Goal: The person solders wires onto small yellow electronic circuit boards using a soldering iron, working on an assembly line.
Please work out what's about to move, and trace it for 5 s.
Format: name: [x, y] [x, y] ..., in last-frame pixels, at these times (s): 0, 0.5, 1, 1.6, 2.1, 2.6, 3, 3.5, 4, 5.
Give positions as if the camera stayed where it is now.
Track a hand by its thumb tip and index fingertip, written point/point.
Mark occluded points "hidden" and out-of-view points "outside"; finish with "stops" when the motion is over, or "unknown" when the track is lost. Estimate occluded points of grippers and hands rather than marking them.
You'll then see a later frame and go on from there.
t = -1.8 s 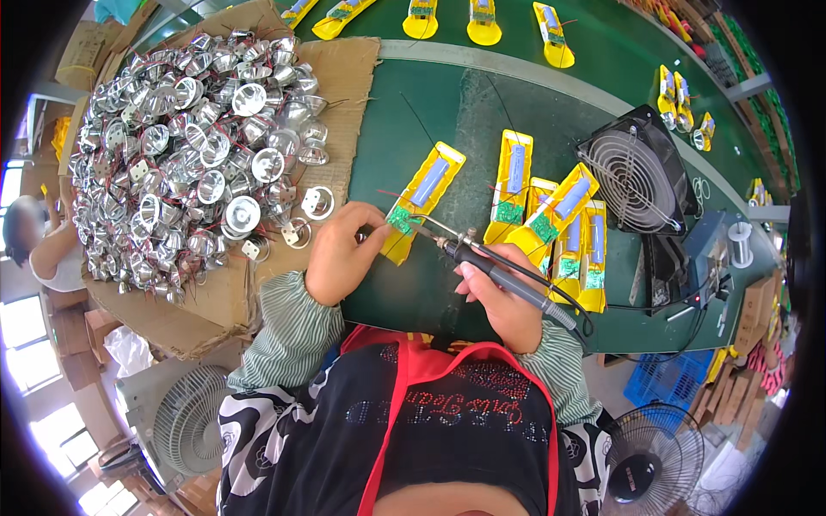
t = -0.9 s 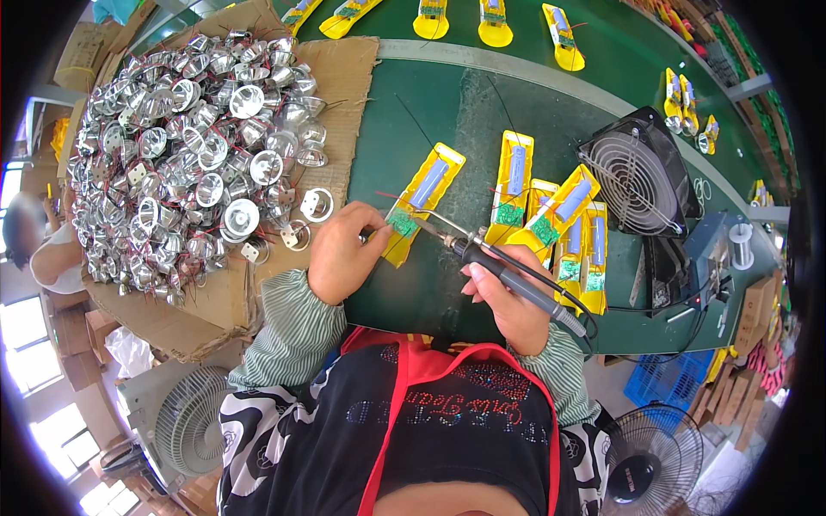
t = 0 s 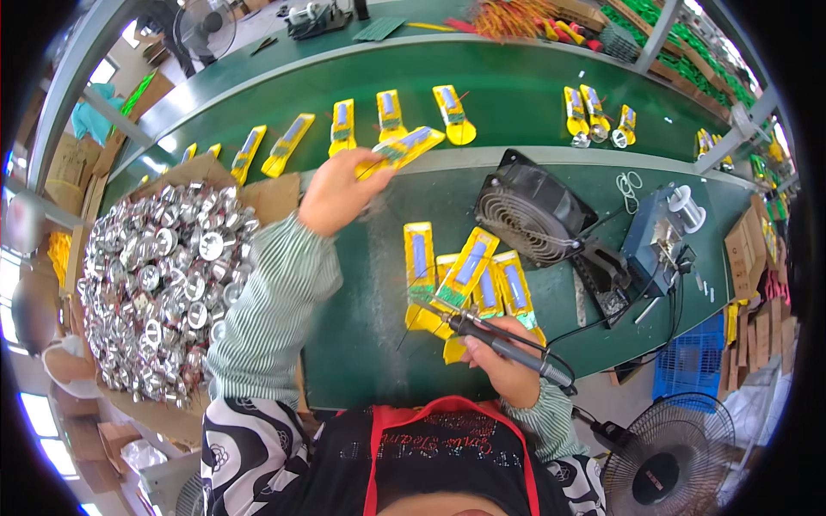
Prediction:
soldering iron: [510, 350] [532, 333] [531, 334] [479, 356] [460, 357] [449, 358] [427, 350] [427, 344] [438, 351] [447, 353]
yellow housing with circuit board: [403, 150] [523, 113] stops
yellow housing with circuit board: [453, 115] [456, 102] [429, 139] [346, 307] stops
left hand: [392, 177]/[379, 164] [493, 117]/[485, 100] [431, 178]/[432, 158] [321, 343]/[319, 322] [248, 296]/[244, 298] [298, 331]/[293, 327] [332, 335]/[327, 334] [334, 337]/[329, 335] [334, 336]/[329, 335] [314, 332]/[313, 330]
right hand: [469, 345]/[474, 328] [494, 324]/[501, 312] [501, 328]/[509, 315] [451, 359]/[456, 340] [428, 360]/[432, 342] [413, 358]/[415, 340] [391, 354]/[392, 341] [392, 349]/[394, 336] [405, 354]/[407, 337] [411, 356]/[414, 340]

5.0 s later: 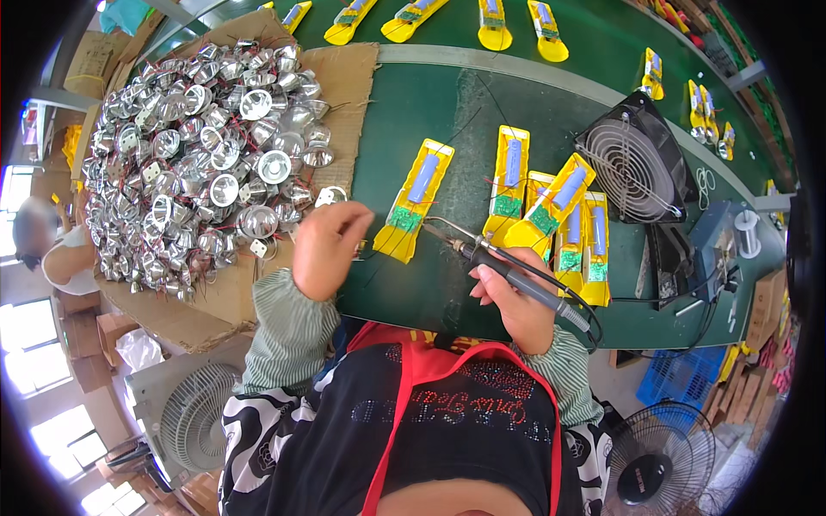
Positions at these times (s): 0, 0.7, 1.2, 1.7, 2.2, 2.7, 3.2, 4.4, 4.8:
soldering iron: [524, 281] [508, 273] [522, 280] [536, 294] [564, 302] [590, 284] [587, 293] [555, 293] [532, 285]
yellow housing with circuit board: [414, 200] [414, 200] [414, 200] [417, 199] [561, 43] [646, 63] stops
yellow housing with circuit board: [547, 31] [547, 31] [547, 31] [547, 31] [547, 31] [574, 25] [553, 48] [415, 192] [415, 192]
left hand: [369, 222]/[366, 219] [392, 237]/[388, 235] [393, 234]/[387, 235] [404, 260]/[390, 227] [553, 70]/[535, 44] [609, 68]/[596, 51] [539, 107]/[542, 89] [323, 101]/[321, 91] [385, 222]/[382, 221]
right hand: [484, 275]/[489, 256] [466, 267]/[470, 253] [480, 274]/[485, 254] [497, 284]/[502, 262] [526, 291]/[528, 271] [555, 272]/[561, 259] [556, 285]/[565, 270] [524, 284]/[532, 269] [487, 276]/[493, 257]

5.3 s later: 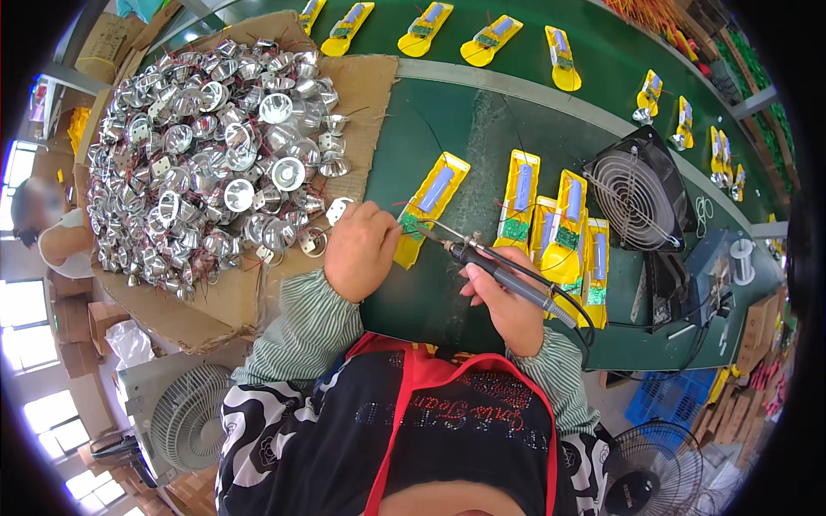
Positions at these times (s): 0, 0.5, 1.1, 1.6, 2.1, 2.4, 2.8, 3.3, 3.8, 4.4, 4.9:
soldering iron: [514, 283] [507, 272] [521, 278] [533, 286] [534, 288] [536, 287] [538, 287] [538, 288] [538, 290] [538, 288] [517, 279]
silver reflector with wires: hidden hidden hidden [380, 252] [368, 240] [367, 242] [366, 242] [366, 242] [367, 248] hidden hidden
left hand: [396, 233]/[391, 232] [398, 233]/[392, 233] [398, 231]/[391, 233] [350, 281]/[370, 261] [360, 298]/[382, 280] [359, 294]/[384, 276] [334, 285]/[356, 264] [341, 243]/[338, 231] [339, 245]/[340, 230] [382, 227]/[383, 207] [396, 244]/[392, 240]
right hand: [472, 273]/[476, 259] [469, 262]/[471, 254] [484, 268]/[486, 256] [496, 276]/[498, 260] stops

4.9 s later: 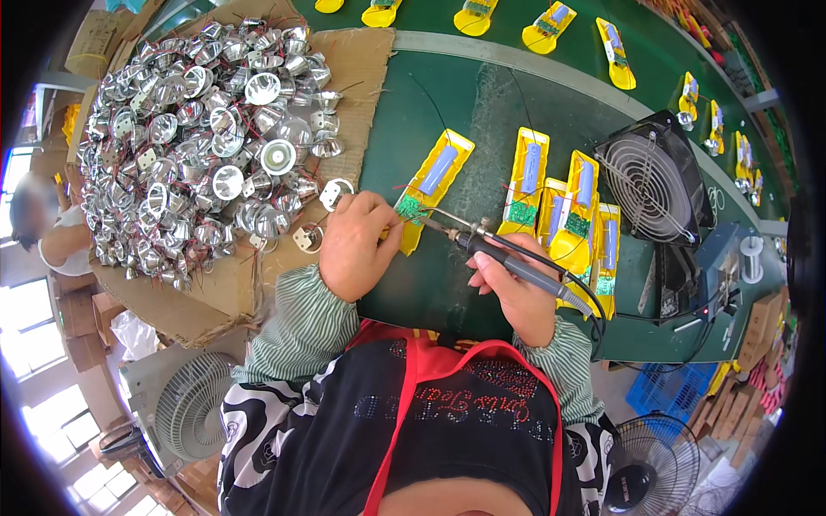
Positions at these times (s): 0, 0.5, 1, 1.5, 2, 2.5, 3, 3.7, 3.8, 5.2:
soldering iron: [523, 268] [519, 264] [548, 284] [584, 302] [613, 320] [638, 325] [637, 332] [632, 310] [632, 315] [613, 312]
yellow housing with circuit board: [430, 190] [430, 190] [430, 190] [422, 171] [657, 53] [708, 117] stops
yellow housing with circuit board: [616, 53] [616, 53] [616, 53] [616, 53] [616, 53] [624, 67] [623, 37] outside outside [105, 98]
yellow housing with circuit board: [549, 27] [549, 27] [549, 27] [549, 27] [549, 27] [549, 27] [549, 27] [549, 27] [549, 27] [111, 99]
left hand: [394, 227]/[390, 223] [395, 229]/[391, 224] [395, 230]/[391, 226] [395, 222]/[383, 193] [636, 69]/[607, 54] [660, 75]/[651, 59] [620, 68]/[625, 58] [529, 19]/outside [512, 13]/outside [87, 118]/[89, 106]
right hand: [481, 260]/[484, 246] [477, 256]/[482, 242] [507, 271]/[512, 256] [547, 286]/[557, 264] [585, 299]/[595, 286] [618, 299]/[622, 292] [620, 306]/[625, 298] [621, 304]/[629, 293] [619, 305]/[629, 293] [587, 292]/[597, 279]

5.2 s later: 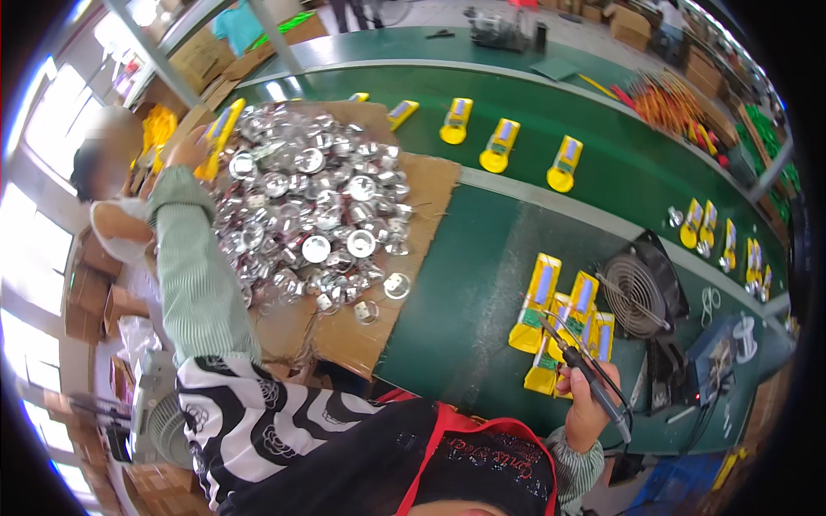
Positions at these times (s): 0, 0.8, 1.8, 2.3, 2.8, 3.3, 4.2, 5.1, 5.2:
soldering iron: [596, 387] [607, 383] [566, 387] [551, 380] [534, 378] [520, 360] [515, 345] [530, 355] [531, 356]
yellow housing with circuit board: [217, 133] [203, 149] stops
yellow housing with circuit board: [564, 164] [564, 160] [450, 292] stops
silver reflector with wires: hidden hidden [363, 312] [366, 316] [368, 320] [399, 315] [407, 317] stops
left hand: [197, 140]/[199, 130] [565, 194]/[565, 169] [370, 282]/[371, 271] [380, 323]/[377, 314] [376, 316]/[374, 309] [417, 317]/[414, 314] stops
right hand: [574, 372]/[583, 362] [585, 365]/[594, 358] [541, 377]/[550, 362] [522, 372]/[530, 357] [501, 369]/[507, 353] [488, 353]/[494, 339] [485, 338]/[488, 331] [496, 346]/[502, 336] [496, 347]/[501, 336]

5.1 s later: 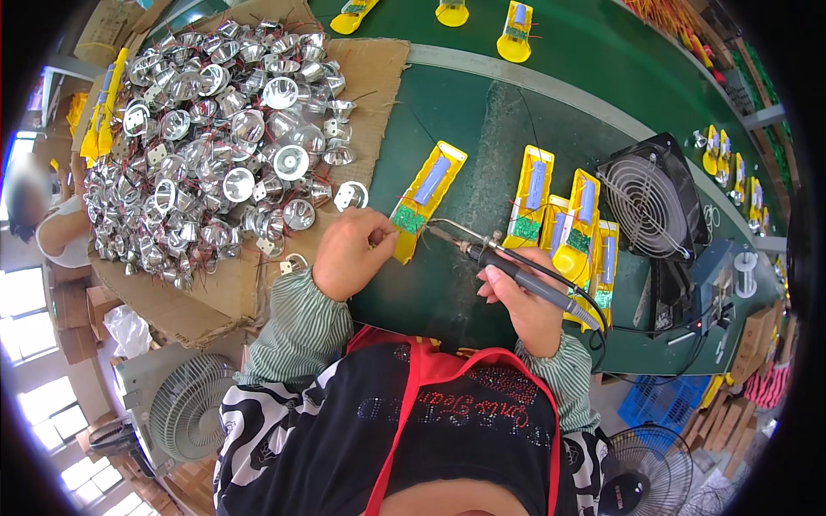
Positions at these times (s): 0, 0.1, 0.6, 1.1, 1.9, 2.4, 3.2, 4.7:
soldering iron: [534, 284] [535, 286] [527, 274] [528, 272] [515, 264] [520, 265] [582, 310] [606, 325]
yellow housing with circuit board: [426, 200] [426, 200] [426, 200] [426, 200] [426, 200] [426, 200] [440, 176] [667, 96]
yellow housing with circuit board: [516, 31] [516, 31] [516, 31] [516, 31] [516, 31] [516, 31] [516, 31] [458, 196]
silver reflector with wires: [374, 239] [375, 239] [366, 240] [357, 237] [375, 235] [377, 234] hidden [665, 128]
left hand: [390, 239]/[386, 237] [390, 239]/[387, 234] [389, 239]/[388, 227] [376, 237]/[370, 237] [386, 232]/[379, 228] [387, 232]/[380, 228] [421, 227]/[407, 198] [430, 244]/[439, 226]
right hand: [492, 274]/[497, 258] [491, 275]/[496, 258] [485, 264]/[488, 247] [486, 260]/[490, 250] [472, 255]/[475, 244] [478, 254]/[480, 244] [543, 292]/[553, 274] [581, 303]/[590, 290]

